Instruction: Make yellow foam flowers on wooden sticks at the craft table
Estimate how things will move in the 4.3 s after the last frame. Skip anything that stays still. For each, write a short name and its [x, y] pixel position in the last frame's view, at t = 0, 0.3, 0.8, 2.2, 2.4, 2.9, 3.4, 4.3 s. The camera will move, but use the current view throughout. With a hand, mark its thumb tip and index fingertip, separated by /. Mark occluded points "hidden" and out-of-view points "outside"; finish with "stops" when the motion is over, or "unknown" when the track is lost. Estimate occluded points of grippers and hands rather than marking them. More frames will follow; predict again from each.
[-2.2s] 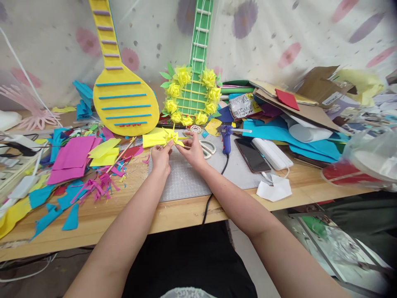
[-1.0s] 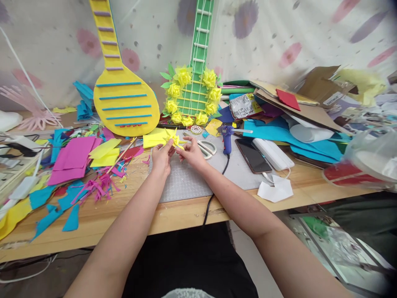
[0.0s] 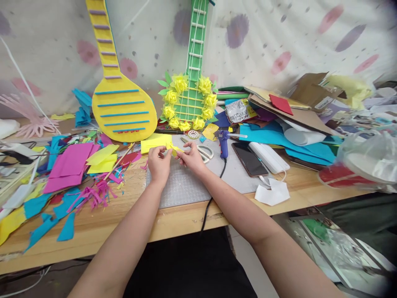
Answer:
right hand: [176, 151]/[184, 148] [177, 152]/[178, 150] stops

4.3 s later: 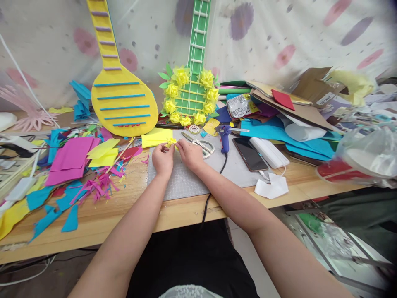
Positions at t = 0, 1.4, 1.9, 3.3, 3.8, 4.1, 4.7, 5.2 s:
yellow foam flower: [171, 142] [170, 143] [163, 144] [177, 155] [175, 151] [172, 149] [178, 146] [177, 145]
thin wooden stick: hidden [175, 147] [174, 154] [181, 148] [184, 136] [186, 138] [184, 133] [187, 132]
left hand: [173, 145]/[169, 146] [167, 143]/[165, 144] [159, 141]/[157, 142] [177, 152]/[173, 149] [169, 145]/[167, 141] [164, 150]/[160, 147] [174, 154]/[172, 145] [170, 152]/[166, 144]
right hand: [176, 145]/[179, 145] [174, 148]/[178, 143] [173, 155]/[173, 153] [183, 150]/[179, 147] [187, 141]/[187, 141] [185, 143]/[186, 143] [181, 150]/[178, 140] [186, 148]/[181, 138]

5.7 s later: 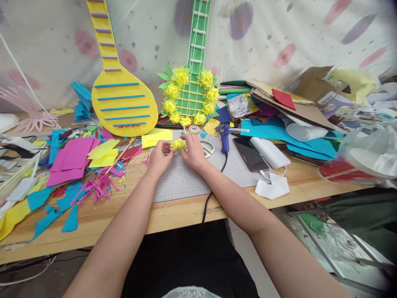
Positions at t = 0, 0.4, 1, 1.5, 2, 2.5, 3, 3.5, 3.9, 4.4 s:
thin wooden stick: [185, 132] [180, 136] [179, 135] [180, 135] [179, 135] [179, 137] [180, 137] [182, 136] [183, 147] hidden
right hand: [184, 148]/[179, 139] [178, 149]/[176, 145] [179, 147]/[176, 145] [179, 147]/[176, 145] [177, 148]/[176, 145] [180, 149]/[176, 146] [179, 154]/[175, 152] [181, 148]/[179, 145] [180, 148]/[179, 146] [178, 152]/[174, 150]

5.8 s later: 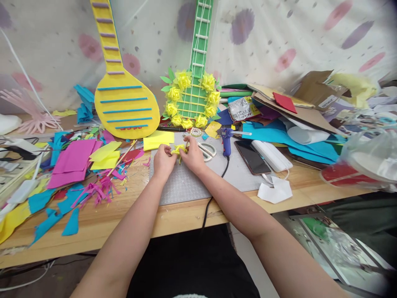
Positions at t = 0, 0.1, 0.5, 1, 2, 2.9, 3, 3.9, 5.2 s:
yellow foam flower: [179, 150] [180, 149] [181, 145] [180, 146] [181, 144] [169, 142] [169, 143] [172, 147] [179, 145]
thin wooden stick: [190, 136] [190, 136] [190, 135] [187, 132] [189, 133] [169, 152] [171, 153] [178, 153] [180, 160]
left hand: [175, 154]/[171, 149] [174, 153]/[170, 148] [174, 150]/[167, 146] [174, 150]/[166, 144] [174, 149]/[165, 147] [169, 147]/[161, 145] [171, 148]/[162, 145] [175, 149]/[164, 142] [176, 148]/[168, 146]
right hand: [182, 149]/[184, 139] [182, 149]/[184, 138] [183, 147]/[184, 136] [181, 148]/[180, 136] [183, 147]/[181, 135] [174, 157]/[172, 156] [175, 155]/[174, 154] [179, 149]/[179, 157] [181, 151]/[182, 142]

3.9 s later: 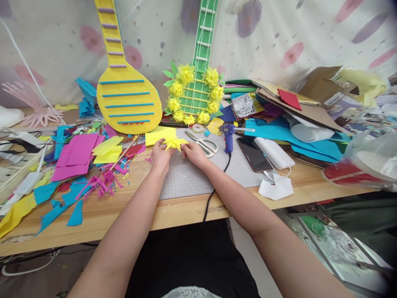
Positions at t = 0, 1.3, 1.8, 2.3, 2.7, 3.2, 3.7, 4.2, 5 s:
yellow foam flower: [174, 142] [181, 141] [175, 138] [180, 141] [185, 139] [185, 139] [173, 136] stops
thin wooden stick: [180, 149] [182, 155] [176, 151] [181, 150] [190, 139] [191, 138] [177, 148] [178, 146] [180, 143]
left hand: [177, 144]/[166, 137] [178, 144]/[170, 141] [172, 141]/[164, 140] [175, 143]/[168, 139] [179, 144]/[174, 139] [179, 145]/[170, 142] [171, 143]/[160, 144] [174, 141]/[161, 140] [173, 140]/[162, 141]
right hand: [181, 145]/[181, 152] [183, 146]/[184, 137] [177, 151]/[182, 151] [178, 147]/[187, 135] [183, 142]/[188, 135] [182, 142]/[188, 136] [176, 149]/[184, 146] [177, 147]/[181, 152] [178, 145]/[177, 142]

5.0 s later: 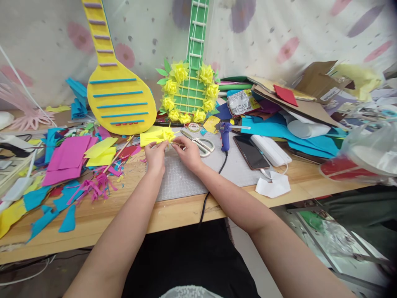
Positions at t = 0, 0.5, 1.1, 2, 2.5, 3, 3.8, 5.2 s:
yellow foam flower: [167, 135] [170, 136] [170, 141] [170, 143] [170, 141] [170, 139] [169, 135] [167, 134]
thin wooden stick: [174, 143] [178, 142] [177, 144] [173, 146] [168, 147] [166, 148] [171, 146] [172, 146]
left hand: [167, 140]/[156, 141] [176, 145]/[163, 138] [171, 146]/[169, 141] [172, 147]/[166, 140] [172, 146]/[163, 142] [169, 146]/[160, 143] [169, 141]/[167, 141] [170, 143]/[167, 142]

